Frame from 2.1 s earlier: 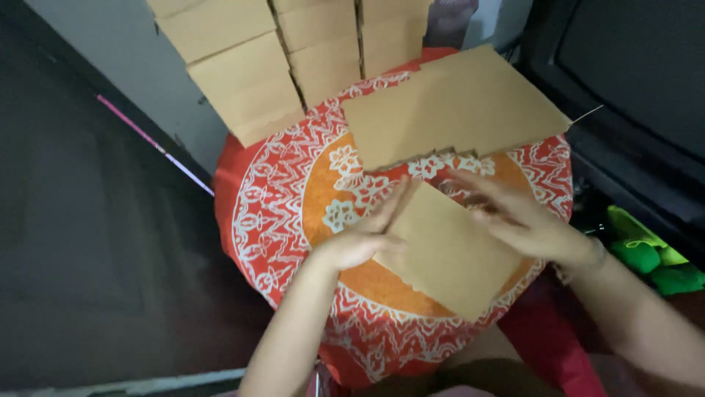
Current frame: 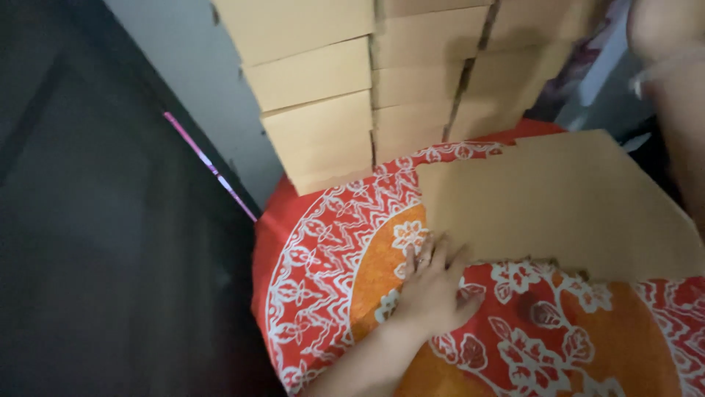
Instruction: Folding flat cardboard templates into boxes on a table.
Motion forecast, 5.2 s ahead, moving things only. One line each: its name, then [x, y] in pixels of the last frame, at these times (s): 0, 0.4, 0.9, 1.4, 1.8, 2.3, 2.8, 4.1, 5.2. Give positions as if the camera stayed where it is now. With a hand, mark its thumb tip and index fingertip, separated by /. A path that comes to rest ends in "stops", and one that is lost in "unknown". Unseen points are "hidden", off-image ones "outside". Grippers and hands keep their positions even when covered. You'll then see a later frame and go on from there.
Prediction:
flat cardboard box template with scalloped edge: [556, 207] [556, 207] [570, 216] [574, 215] [571, 213] [537, 219] [544, 227] [547, 216] [528, 248]
left hand: [479, 296]/[468, 248] [453, 272]/[428, 229] [446, 269]/[435, 231] [444, 269]/[432, 225] [449, 270]/[435, 229] [421, 249]/[432, 236] [418, 252]/[433, 232] [488, 307]/[502, 306] [535, 393]/[514, 358]
right hand: outside/[638, 21] [480, 267]/[473, 227] [467, 263]/[463, 233] [454, 264]/[456, 235] [457, 247]/[458, 244] [478, 285]/[477, 280] [481, 291]/[464, 289] [640, 208]/[621, 199] [610, 207]/[643, 181]

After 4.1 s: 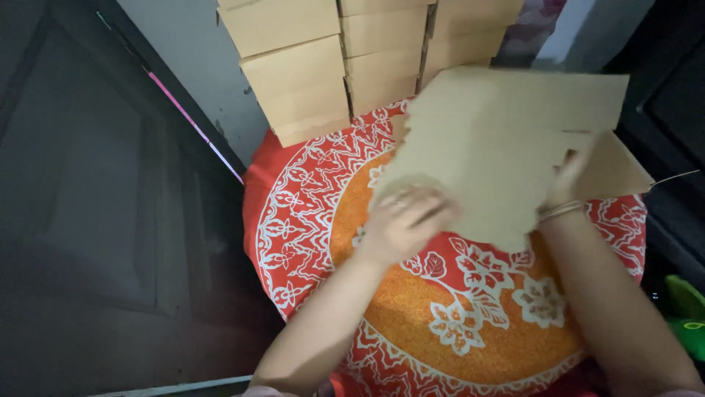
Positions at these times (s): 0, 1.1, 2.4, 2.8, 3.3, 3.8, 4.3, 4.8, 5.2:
flat cardboard box template with scalloped edge: [501, 149] [488, 182] [497, 179] [494, 178] [494, 177] [495, 174] [498, 179] stops
left hand: [438, 214]/[449, 212] [483, 294]/[469, 270] [439, 257]/[440, 248] [446, 249]/[442, 246] [458, 261]/[468, 259] [478, 317]/[480, 254] [461, 309]/[439, 237] [470, 330]/[471, 257] [474, 331]/[463, 252]
right hand: [580, 137]/[571, 136] [560, 142]/[589, 117] [501, 272]/[497, 270] [512, 263]/[508, 262] [512, 285]/[500, 264] [480, 301]/[488, 263] [488, 306]/[510, 271] [470, 303]/[484, 265] [471, 311]/[489, 267]

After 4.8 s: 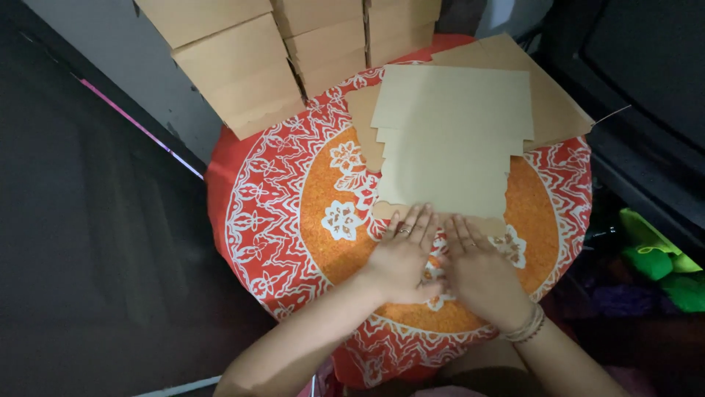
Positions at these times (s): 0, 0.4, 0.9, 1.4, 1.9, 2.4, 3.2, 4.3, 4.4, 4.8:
flat cardboard box template with scalloped edge: [449, 141] [449, 142] [449, 138] [437, 160] [428, 175] [429, 175] [434, 189] [418, 206] stops
left hand: [442, 286]/[434, 218] [445, 286]/[426, 215] [429, 269]/[392, 205] [399, 251]/[392, 253] [425, 273]/[421, 259] [449, 316]/[431, 262] [405, 316]/[388, 249] [395, 281]/[397, 238] [425, 301]/[421, 255] [431, 327]/[410, 268]
right hand: [439, 261]/[447, 223] [440, 268]/[451, 224] [444, 274]/[469, 223] [476, 255]/[475, 254] [478, 271]/[476, 260] [457, 297]/[454, 259] [481, 292]/[486, 294] [472, 247]/[487, 214] [464, 272]/[458, 242] [461, 309]/[449, 265]

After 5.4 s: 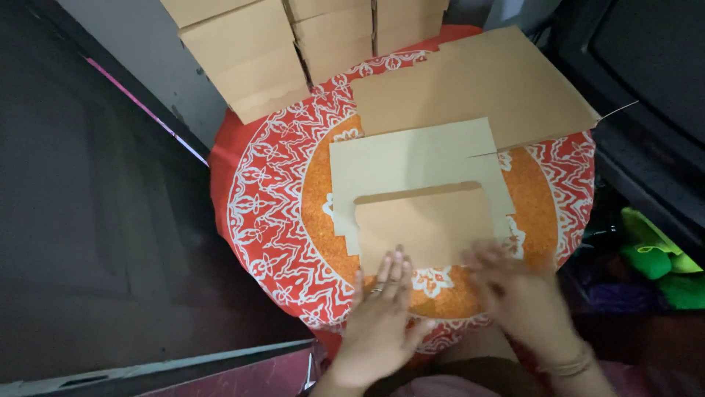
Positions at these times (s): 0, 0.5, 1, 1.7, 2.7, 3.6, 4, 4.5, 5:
flat cardboard box template with scalloped edge: [420, 198] [423, 202] [410, 202] [399, 196] [407, 201] [406, 203] [413, 227] [412, 245] [453, 277]
left hand: [434, 318]/[408, 260] [396, 292]/[359, 249] [386, 261]/[365, 244] [370, 238]/[326, 200] [398, 286]/[375, 242] [368, 279]/[330, 247] [347, 294]/[363, 283] [430, 351]/[443, 338] outside/[428, 297]
right hand: [474, 281]/[465, 257] [486, 271]/[511, 220] [482, 270]/[501, 215] [455, 202]/[466, 187] [446, 269]/[454, 234] [464, 260]/[482, 221] [478, 259]/[504, 211] [449, 347]/[471, 230] [552, 244]/[542, 221]

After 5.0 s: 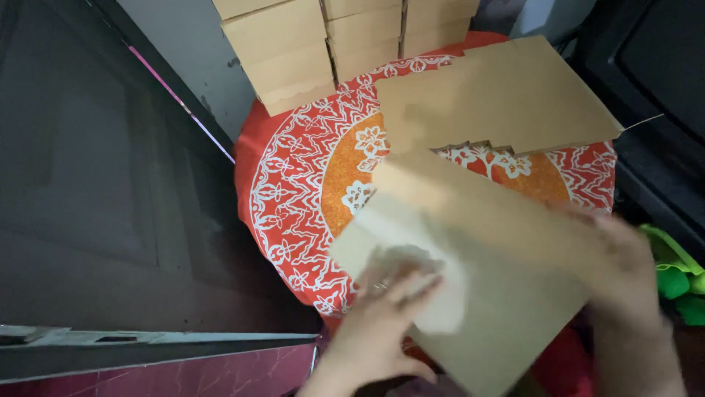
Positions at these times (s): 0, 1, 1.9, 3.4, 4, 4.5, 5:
flat cardboard box template with scalloped edge: [468, 270] [442, 198] stops
left hand: [431, 386]/[443, 287] [425, 266]/[411, 251] [460, 316]/[440, 243] [423, 330]/[383, 239] [422, 332]/[380, 241] [424, 331]/[379, 243] [398, 281]/[360, 234]
right hand: [569, 243]/[560, 222] [491, 258]/[500, 264] [456, 306]/[472, 243] [418, 281]/[443, 227] [457, 280]/[476, 226] [431, 274]/[451, 219] [416, 277]/[423, 226]

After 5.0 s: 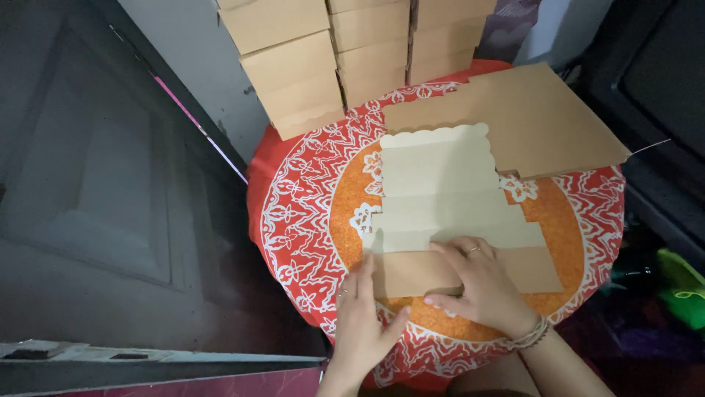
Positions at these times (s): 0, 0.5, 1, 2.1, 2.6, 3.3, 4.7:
flat cardboard box template with scalloped edge: [449, 218] [443, 220] [440, 255] [449, 223] [442, 202] stops
left hand: [407, 304]/[369, 256] [386, 316]/[372, 273] [346, 289]/[318, 256] [451, 320]/[446, 285] [438, 275]/[420, 259] [474, 304]/[463, 245] [418, 274]/[381, 225]
right hand: [425, 300]/[432, 249] [445, 296]/[434, 294] [510, 287]/[496, 294] [515, 315]/[548, 296] [508, 260]/[540, 234] [497, 263]/[512, 243] [470, 275]/[491, 226]

